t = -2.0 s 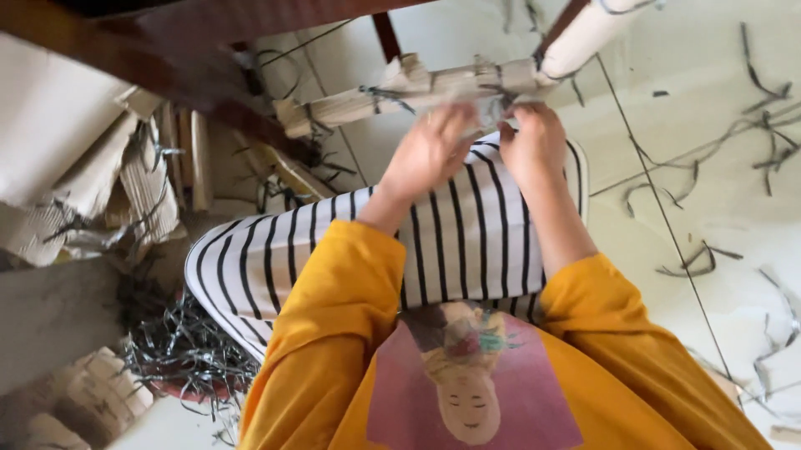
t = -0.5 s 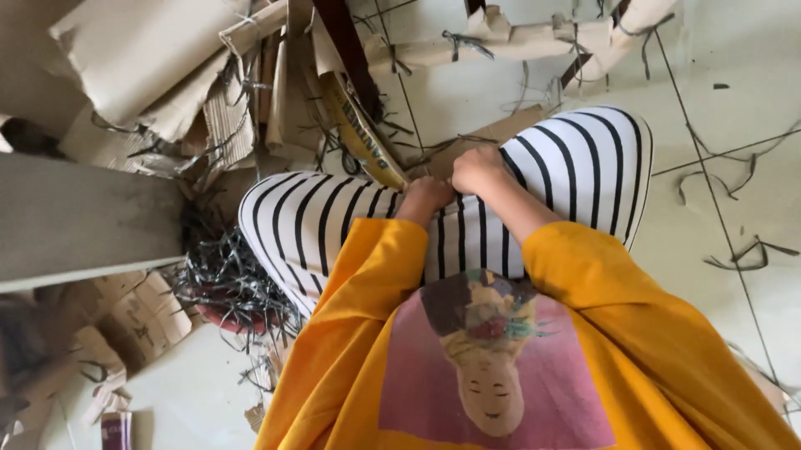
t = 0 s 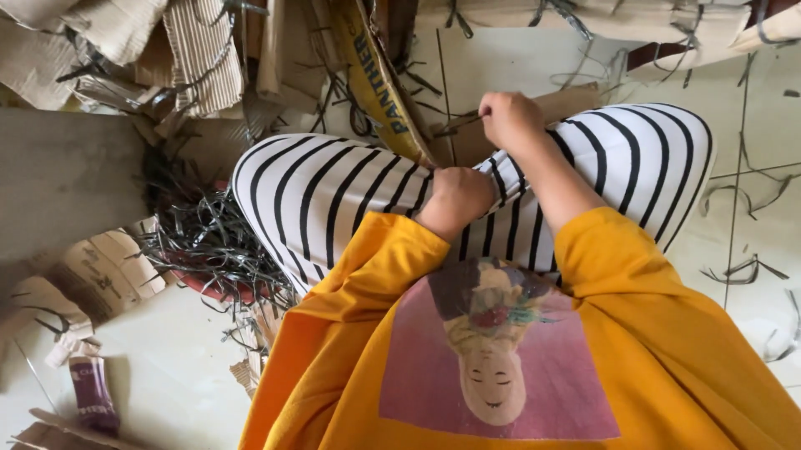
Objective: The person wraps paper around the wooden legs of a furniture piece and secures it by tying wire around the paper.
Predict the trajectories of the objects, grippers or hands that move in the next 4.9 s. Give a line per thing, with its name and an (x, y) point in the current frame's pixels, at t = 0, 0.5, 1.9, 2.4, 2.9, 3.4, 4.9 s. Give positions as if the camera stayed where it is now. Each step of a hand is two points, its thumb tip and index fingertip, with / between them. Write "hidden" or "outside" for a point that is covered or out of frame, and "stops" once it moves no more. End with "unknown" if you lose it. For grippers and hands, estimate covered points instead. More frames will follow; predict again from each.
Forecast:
dark red wooden chair: (501, 15) (501, 15) (487, 21) (515, 9) outside stops
long beige corrugated paper piece: hidden hidden hidden hidden hidden (381, 7) (409, 52)
left hand: (476, 184)/(474, 195) (484, 183)/(480, 193) (482, 447)/(513, 436) outside (529, 233)/(569, 216) (468, 187)/(445, 191) (471, 188)/(445, 195)
right hand: (486, 117)/(481, 119) (462, 117)/(460, 120) (378, 19)/(407, 17) (461, 32)/(490, 30) (526, 67)/(541, 95) (415, 132)/(435, 127) (435, 75)/(418, 64)

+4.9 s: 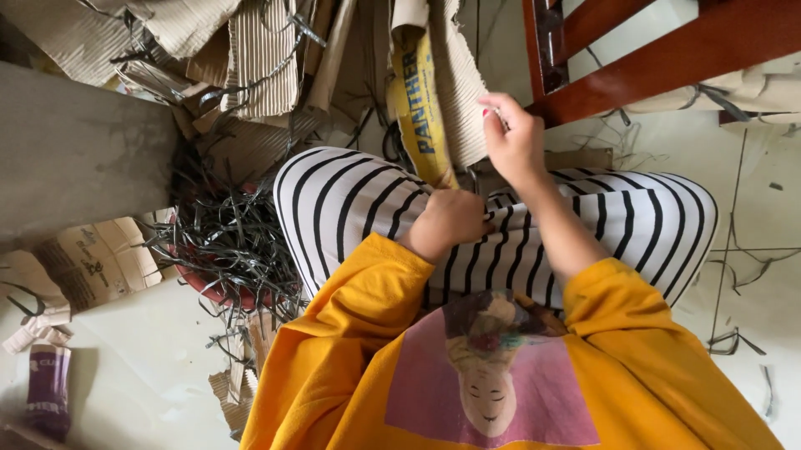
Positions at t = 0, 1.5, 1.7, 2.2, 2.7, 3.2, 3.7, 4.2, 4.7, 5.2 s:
long beige corrugated paper piece: (461, 87) (696, 139) (699, 140) (651, 122) (607, 114) (618, 112) (626, 104) (619, 103) (643, 95) (574, 95)
black tying strip: hidden (730, 186) (715, 180) (672, 159) (663, 153) (654, 148) (659, 142) (658, 147) (657, 152) (670, 134)
left hand: (495, 224)/(466, 227) (490, 163)/(485, 110) (467, 145)/(476, 130) (454, 160)/(455, 153) (440, 151)/(448, 125) (471, 148)/(475, 149) (465, 166)/(465, 168) (429, 143)/(448, 85) (498, 154)/(492, 121) (485, 145)/(482, 127)
right hand: (486, 115)/(473, 102) outside/(780, 206) (781, 184)/(776, 188) (725, 173)/(722, 166) (667, 158)/(674, 152) (675, 153)/(683, 149) (693, 145)/(701, 143) (680, 142)/(675, 138) (730, 130)/(705, 125) (732, 87)/(708, 123)

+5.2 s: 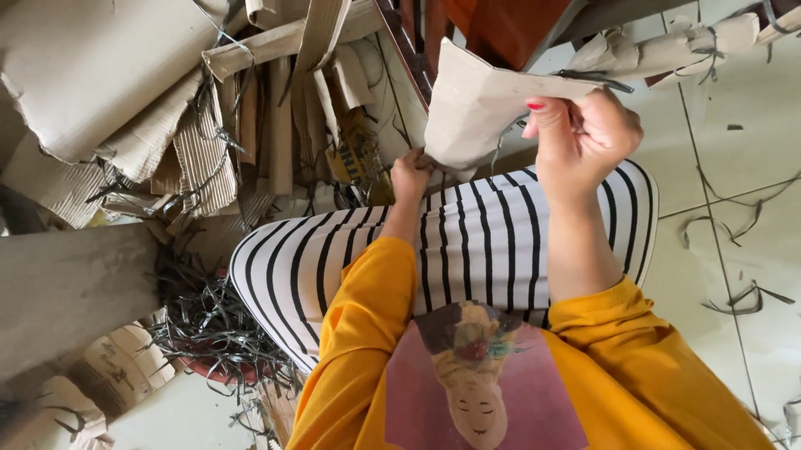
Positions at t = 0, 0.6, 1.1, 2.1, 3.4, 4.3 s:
black tying strip: (507, 135) (505, 123) (494, 140) (558, 207) (577, 116) (635, 54)
left hand: (431, 167)/(424, 152) (462, 166)/(431, 142) (460, 152)/(388, 114) (493, 129)/(498, 128) (502, 139)/(459, 109) (483, 113)/(452, 101)
right hand: (533, 83)/(537, 115) (541, 85)/(545, 99) (499, 97)/(570, 62) (562, 148)/(571, 141) (628, 105)/(632, 108) (648, 55)/(643, 55)

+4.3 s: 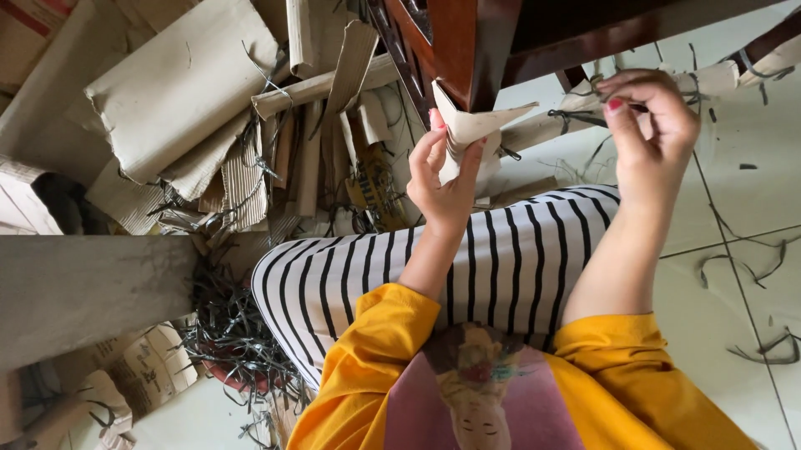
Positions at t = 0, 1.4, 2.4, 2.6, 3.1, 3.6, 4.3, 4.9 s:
black tying strip: (601, 94) (572, 93) (689, 118) (634, 148) (617, 163) (601, 200) (565, 92) (537, 77)
left hand: (474, 143)/(444, 132) (476, 146)/(448, 136) (476, 148)/(439, 137) (476, 146)/(440, 135) (478, 144)/(439, 133) (476, 146)/(438, 134) (480, 150)/(436, 133) (414, 141)/(400, 114)
right hand: (611, 95)/(608, 95) (613, 82)/(607, 94) (792, 101)/(745, 137) (669, 102)/(681, 109) (588, 184)/(627, 181) (577, 215)/(582, 202) (587, 98)/(586, 91) (529, 70)/(527, 74)

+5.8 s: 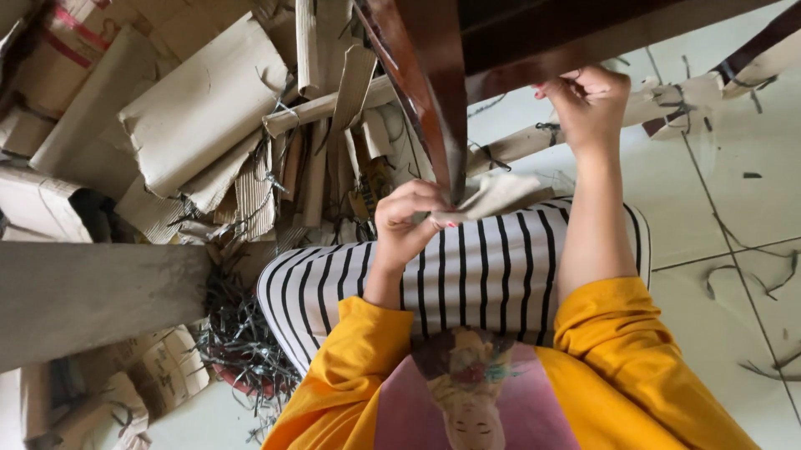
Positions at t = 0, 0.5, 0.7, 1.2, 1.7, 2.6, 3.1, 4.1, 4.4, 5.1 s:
long beige corrugated paper piece: (491, 200) (498, 199) (491, 195) (533, 248) (533, 248) (534, 239) (453, 167) (428, 161) (434, 142) (444, 140)
black tying strip: (519, 90) (493, 109) (479, 110) (469, 114) (407, 154) (411, 178) (396, 180) (431, 176) (429, 166) (467, 171)
left hand: (447, 222)/(447, 210) (463, 222)/(460, 206) (448, 217)/(435, 185) (420, 135)/(418, 128) (382, 174)/(383, 167) (396, 184)/(394, 179) (369, 196)/(378, 181) (453, 216)/(456, 209) (462, 201)/(469, 193) (432, 159)/(434, 159)
right hand: (542, 79)/(541, 91) (484, 100)/(487, 112) (479, 108)/(485, 122) (473, 110)/(478, 118) (568, 135)/(560, 139) (531, 215)/(518, 226) (466, 175)/(488, 167) (437, 179)/(450, 168) (440, 179)/(438, 165) (432, 178)/(447, 155)

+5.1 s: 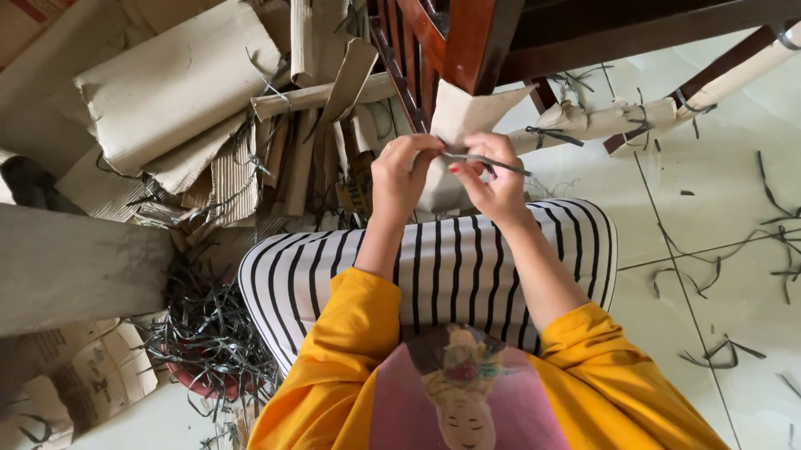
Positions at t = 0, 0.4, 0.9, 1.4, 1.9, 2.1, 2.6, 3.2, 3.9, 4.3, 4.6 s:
long beige corrugated paper piece: (463, 122) (459, 132) (478, 120) (480, 117) (476, 117) (473, 116) (471, 110) (476, 114) (461, 145) stops
black tying strip: (473, 159) (391, 157) (528, 147) (514, 122) (494, 138) (495, 155) (476, 155) (497, 132) (476, 141) (456, 124) (447, 125)
left hand: (439, 147)/(443, 146) (406, 133)/(411, 142) (474, 131)/(496, 125) (490, 129)/(496, 121) (484, 137)/(499, 127) (484, 142)/(497, 133) (488, 135)/(493, 124) (478, 131)/(486, 130) (455, 119)/(462, 130) (435, 113)/(450, 114) (428, 112)/(437, 120)
right hand: (441, 162)/(456, 142) (444, 153)/(438, 132) (489, 154)/(483, 155) (540, 131)/(558, 139) (475, 161)/(471, 174) (549, 144)/(542, 140) (489, 135)/(485, 128) (472, 137)/(483, 105) (470, 150)/(469, 154) (469, 129)/(461, 130) (458, 127)/(449, 125)

